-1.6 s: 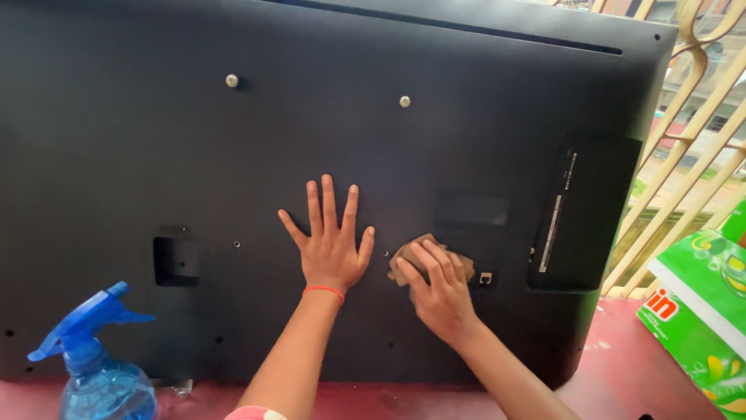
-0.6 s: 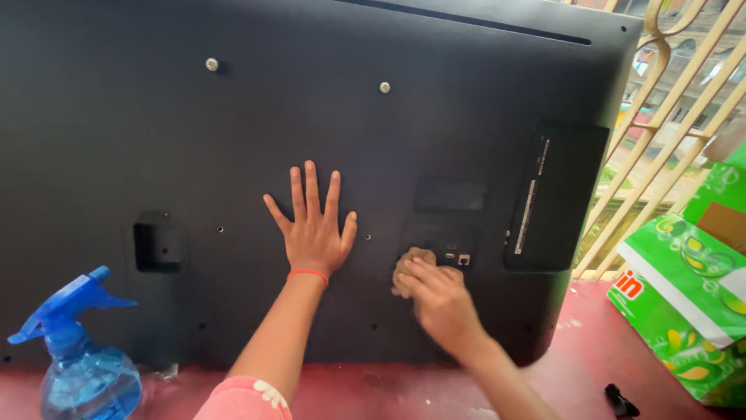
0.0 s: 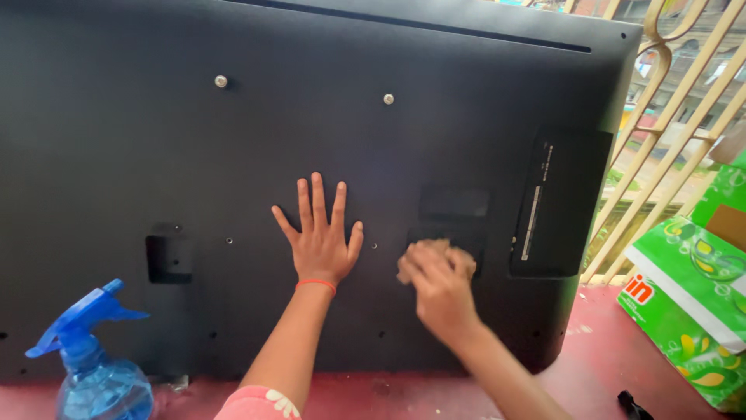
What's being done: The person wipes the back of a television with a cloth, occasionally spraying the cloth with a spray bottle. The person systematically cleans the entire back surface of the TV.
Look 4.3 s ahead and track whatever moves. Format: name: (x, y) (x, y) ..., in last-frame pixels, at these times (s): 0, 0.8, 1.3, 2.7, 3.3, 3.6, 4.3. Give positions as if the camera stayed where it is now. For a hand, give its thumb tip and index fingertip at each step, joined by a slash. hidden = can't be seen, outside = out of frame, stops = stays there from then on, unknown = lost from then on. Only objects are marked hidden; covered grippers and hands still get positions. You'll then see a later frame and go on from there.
brown cleaning cloth: (434, 259) (465, 262) (450, 249) (432, 273) (481, 244) (476, 277) (465, 206)
right hand: (424, 279)/(405, 264) (465, 278)/(451, 275) (441, 269)/(436, 247) (432, 296)/(416, 281) (489, 266)/(473, 248) (474, 298)/(468, 271) (444, 227)/(453, 192)

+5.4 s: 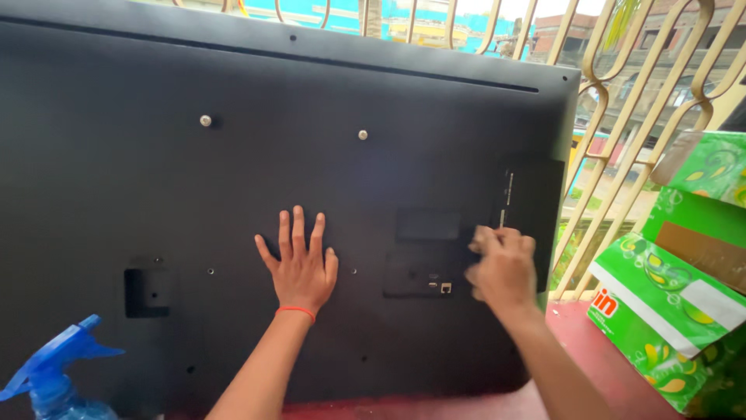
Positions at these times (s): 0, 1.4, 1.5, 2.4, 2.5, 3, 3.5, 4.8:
brown cleaning cloth: (486, 250) (450, 249) (426, 243) (401, 237) (411, 235) (422, 227) (437, 106) (416, 223)
left hand: (329, 248)/(318, 214) (332, 251)/(322, 216) (331, 251)/(320, 216) (329, 253)/(317, 218) (326, 255)/(314, 219) (337, 168)/(323, 127) (340, 161)/(328, 117) (336, 160)/(322, 117)
right hand: (478, 269)/(479, 238) (447, 249)/(452, 232) (421, 256)/(423, 233) (393, 251)/(384, 227) (404, 251)/(391, 224) (395, 245)/(394, 217) (419, 105)/(428, 74) (402, 246)/(387, 228)

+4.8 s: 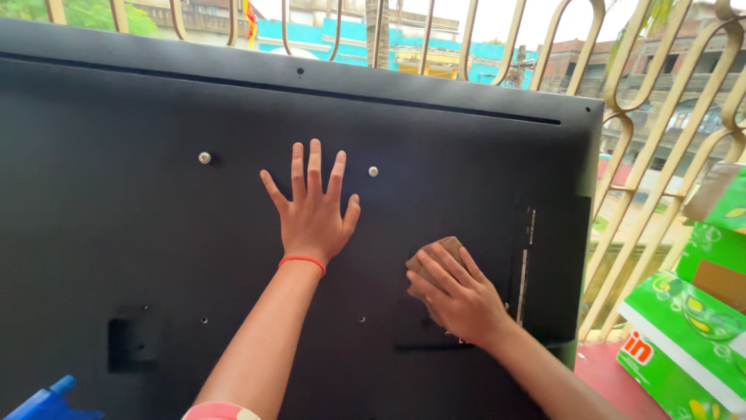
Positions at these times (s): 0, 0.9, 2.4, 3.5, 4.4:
brown cleaning cloth: (441, 268) (436, 257) (427, 105) (485, 132) (363, 109)
left hand: (353, 197)/(339, 152) (355, 198)/(342, 153) (357, 198)/(342, 155) (349, 176)/(333, 140) (323, 123)/(303, 73)
right hand: (424, 294)/(408, 273) (427, 283)/(408, 264) (404, 107)/(403, 89) (478, 120)/(469, 103) (329, 108)/(316, 84)

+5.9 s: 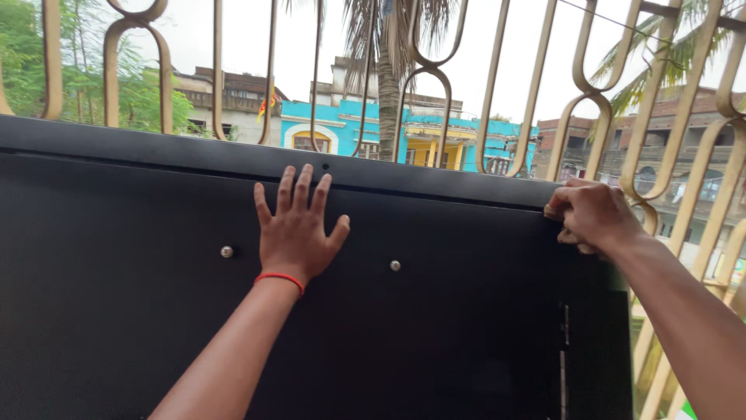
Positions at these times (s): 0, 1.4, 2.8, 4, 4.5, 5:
brown cleaning cloth: (577, 218) (360, 196) (368, 201) (369, 220) (279, 334) (308, 250)
left hand: (344, 218)/(325, 173) (229, 174)/(210, 137) (209, 188)/(206, 154) (208, 206)/(193, 157) (214, 208)/(199, 160) (216, 209)/(203, 164)
right hand: (565, 213)/(550, 212) (353, 185)/(349, 185) (361, 186)/(353, 185) (364, 224)/(353, 216) (263, 360)/(257, 351) (289, 265)/(282, 254)

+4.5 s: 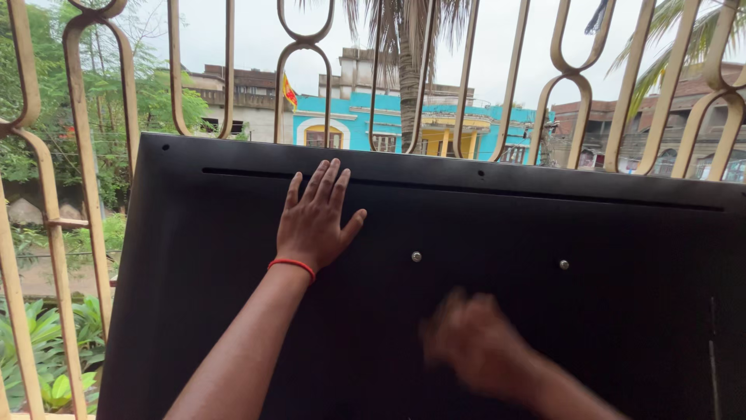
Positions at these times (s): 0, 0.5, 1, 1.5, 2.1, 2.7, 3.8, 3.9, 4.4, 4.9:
brown cleaning cloth: (449, 324) (460, 247) (380, 230) (386, 368) (308, 323) (349, 207) (312, 355) (319, 349) (443, 248) (343, 189)
left hand: (363, 212)/(344, 168) (365, 213)/(348, 172) (355, 211)/(346, 172) (352, 213)/(347, 176) (319, 185)/(338, 169) (235, 173)/(283, 154) (230, 282)/(321, 251) (232, 273)/(329, 246) (326, 208)/(308, 170) (283, 184)/(271, 157)
right hand: (440, 348)/(430, 340) (441, 261)/(436, 252) (369, 248)/(367, 238) (371, 391)/(353, 373) (305, 363)/(288, 344) (332, 224)/(328, 201) (327, 370)/(295, 383) (331, 392)/(308, 393) (391, 255)/(412, 214) (289, 209)/(292, 170)

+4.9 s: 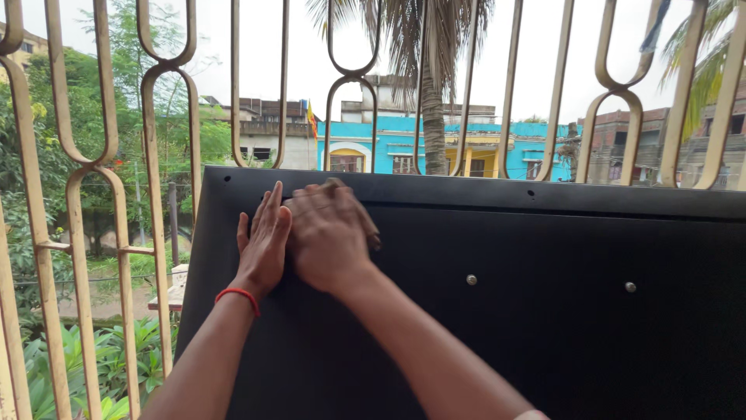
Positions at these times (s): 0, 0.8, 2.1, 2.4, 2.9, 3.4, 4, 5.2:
brown cleaning cloth: (344, 216) (502, 302) (356, 340) (310, 260) (293, 278) (252, 210) (243, 216) (307, 310)
left hand: (284, 212)/(276, 185) (334, 259)/(293, 221) (383, 358)/(332, 296) (314, 286)/(303, 237) (341, 328)/(332, 271) (314, 229)/(276, 182) (288, 265)/(273, 210) (263, 281)/(310, 261)
right hand: (290, 237)/(293, 199) (469, 334)/(474, 289) (404, 317)/(345, 291) (333, 267)/(316, 223) (342, 272)/(345, 241) (348, 274)/(351, 246) (362, 274)/(364, 247) (349, 298)/(351, 264)

